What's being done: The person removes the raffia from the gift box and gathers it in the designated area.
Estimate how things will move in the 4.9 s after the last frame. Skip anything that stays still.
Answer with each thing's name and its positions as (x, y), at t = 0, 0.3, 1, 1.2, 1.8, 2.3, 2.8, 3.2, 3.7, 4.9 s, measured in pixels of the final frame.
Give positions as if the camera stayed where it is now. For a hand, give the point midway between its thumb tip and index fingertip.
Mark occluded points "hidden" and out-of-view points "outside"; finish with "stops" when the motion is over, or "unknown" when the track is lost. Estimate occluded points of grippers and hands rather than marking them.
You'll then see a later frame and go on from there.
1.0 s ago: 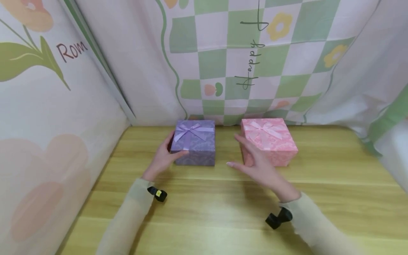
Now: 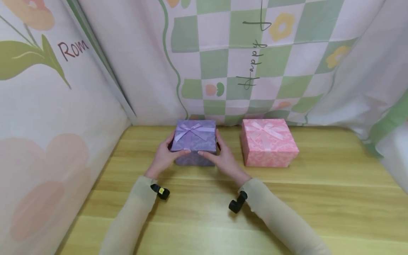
purple gift box lid with bow: (194, 137) (194, 137) (194, 135) (194, 133) (195, 131) (195, 130) (194, 127) (195, 124) (198, 123) (198, 121)
left hand: (191, 139) (191, 140) (190, 138) (190, 136) (190, 133) (190, 133) (185, 126) (186, 124) (187, 126) (183, 124)
right hand: (218, 140) (217, 140) (217, 139) (218, 137) (219, 135) (220, 133) (219, 131) (224, 125) (229, 124) (237, 120)

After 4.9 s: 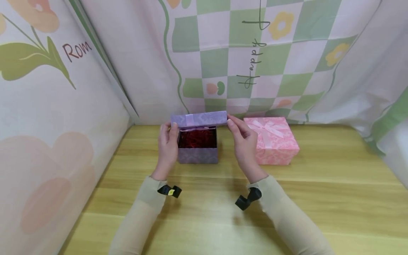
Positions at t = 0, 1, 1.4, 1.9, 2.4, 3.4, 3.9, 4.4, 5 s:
purple gift box lid with bow: (199, 120) (201, 119) (199, 116) (190, 111) (173, 115) (143, 123) (146, 141) (150, 147) (150, 142)
left hand: (185, 123) (185, 121) (182, 122) (175, 123) (158, 128) (129, 136) (132, 149) (138, 154) (138, 149)
right hand: (237, 118) (235, 121) (231, 123) (223, 125) (207, 129) (175, 139) (171, 156) (174, 160) (170, 155)

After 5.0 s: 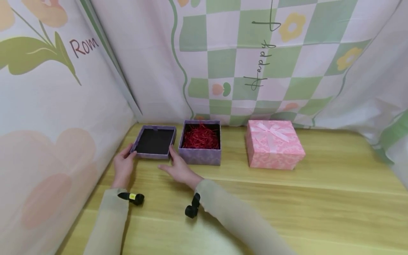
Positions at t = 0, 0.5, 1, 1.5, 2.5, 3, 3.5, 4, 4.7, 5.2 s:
bunch of red raffia: (201, 137) (201, 137) (201, 137) (201, 137) (201, 137) (201, 137) (205, 136) (208, 139) stops
left hand: (141, 147) (142, 149) (140, 143) (155, 133) (179, 126) (200, 114) (217, 128) (217, 143) (216, 145) (212, 147)
right hand: (173, 155) (173, 155) (171, 155) (175, 143) (220, 135) (220, 135) unknown

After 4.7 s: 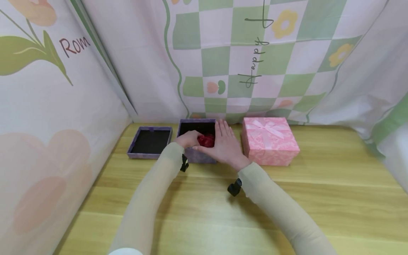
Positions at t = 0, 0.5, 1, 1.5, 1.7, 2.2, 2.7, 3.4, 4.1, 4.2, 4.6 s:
bunch of red raffia: (205, 140) (205, 140) (205, 137) (203, 132) (200, 129) (192, 122) (182, 125) (163, 153) (151, 180) stops
left hand: (212, 143) (208, 146) (207, 141) (208, 131) (206, 127) (199, 117) (187, 118) (172, 146) (160, 172) stops

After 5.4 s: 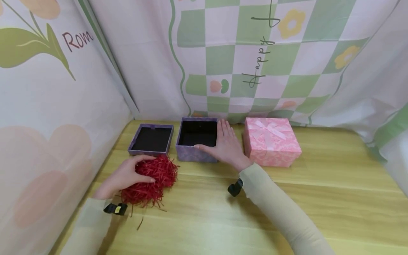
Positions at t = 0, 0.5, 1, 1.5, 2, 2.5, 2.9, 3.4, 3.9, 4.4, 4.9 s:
left hand: (164, 168) (161, 165) (159, 165) (170, 159) (191, 144) (212, 133) (231, 137) (251, 153) (260, 143) (263, 139) (263, 140)

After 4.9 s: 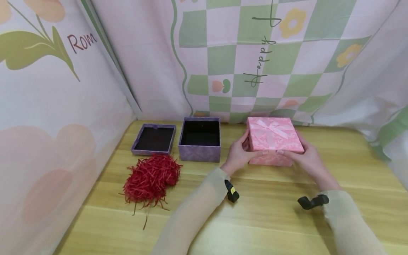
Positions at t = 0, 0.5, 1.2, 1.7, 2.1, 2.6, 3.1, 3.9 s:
pink gift box lid with bow: (275, 135) (275, 135) (276, 134) (277, 132) (278, 131) (282, 127) (287, 123) (290, 118)
left hand: (265, 139) (265, 139) (265, 138) (266, 136) (267, 134) (270, 128) (272, 126) (272, 124)
right hand: (296, 139) (297, 139) (298, 138) (300, 137) (302, 136) (306, 133) (317, 125) (319, 127)

